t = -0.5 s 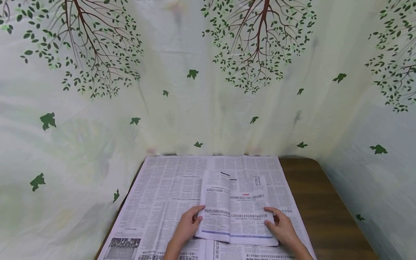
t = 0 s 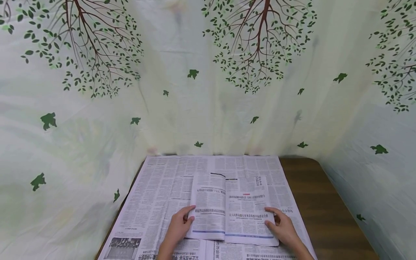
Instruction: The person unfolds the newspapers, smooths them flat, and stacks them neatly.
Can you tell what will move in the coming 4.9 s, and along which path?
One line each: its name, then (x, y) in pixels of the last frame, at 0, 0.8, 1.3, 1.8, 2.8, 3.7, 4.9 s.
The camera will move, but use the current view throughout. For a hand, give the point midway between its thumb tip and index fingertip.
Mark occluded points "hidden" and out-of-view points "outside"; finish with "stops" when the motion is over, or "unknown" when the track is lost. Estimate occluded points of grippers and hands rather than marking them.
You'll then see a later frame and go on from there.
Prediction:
left hand: (189, 211) (180, 211) (179, 211) (178, 212) (179, 210) (181, 213) (181, 198)
right hand: (259, 215) (259, 213) (260, 214) (260, 214) (264, 213) (268, 211) (261, 209)

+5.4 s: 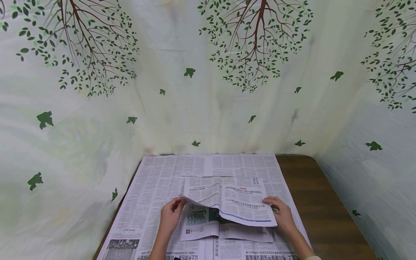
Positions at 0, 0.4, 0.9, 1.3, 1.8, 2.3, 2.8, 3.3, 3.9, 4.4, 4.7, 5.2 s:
left hand: (180, 198) (178, 198) (175, 196) (177, 196) (177, 194) (176, 186) (179, 183) (180, 189) (180, 189) (179, 187) (181, 194) (181, 194)
right hand: (258, 205) (262, 203) (264, 201) (265, 198) (267, 196) (261, 192) (262, 194) (262, 190) (263, 192) (258, 198) (259, 196) (261, 203)

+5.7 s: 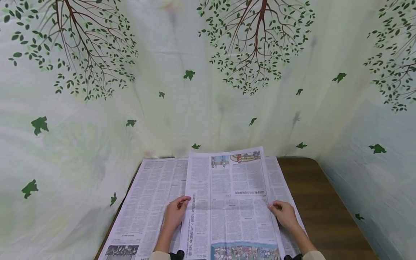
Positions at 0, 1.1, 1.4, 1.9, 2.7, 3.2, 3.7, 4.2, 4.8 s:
left hand: (183, 200) (186, 200) (185, 199) (184, 198) (203, 204) (219, 207) (232, 207) (249, 211) (261, 211)
right hand: (264, 206) (264, 203) (265, 202) (262, 210) (264, 221) stops

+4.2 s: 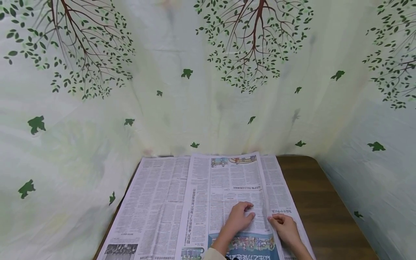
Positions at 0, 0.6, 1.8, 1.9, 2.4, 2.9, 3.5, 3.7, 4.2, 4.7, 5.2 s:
newspaper with blue illustrated page: (227, 205) (226, 205) (226, 205) (226, 205) (227, 205) (229, 205) (232, 205) (234, 205) (236, 204) stops
left hand: (248, 210) (260, 209) (255, 211) (254, 209) (254, 211) (253, 213) (243, 211) (238, 211) (224, 208) (213, 208) (200, 209)
right hand: (263, 218) (262, 218) (263, 216) (263, 214) (260, 212) (259, 211) (261, 212) (263, 211) (266, 211) (270, 213) (273, 214)

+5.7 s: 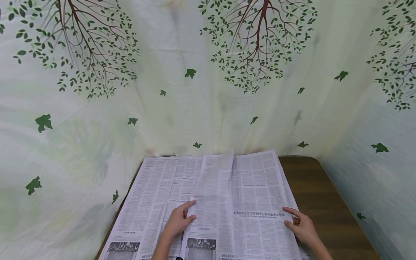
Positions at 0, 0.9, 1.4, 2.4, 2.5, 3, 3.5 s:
newspaper with blue illustrated page: (237, 204) (225, 204) (220, 204) (212, 204) stops
left hand: (190, 208) (159, 210) (147, 216) (124, 217) (122, 218) stops
right hand: (277, 214) (284, 215) stops

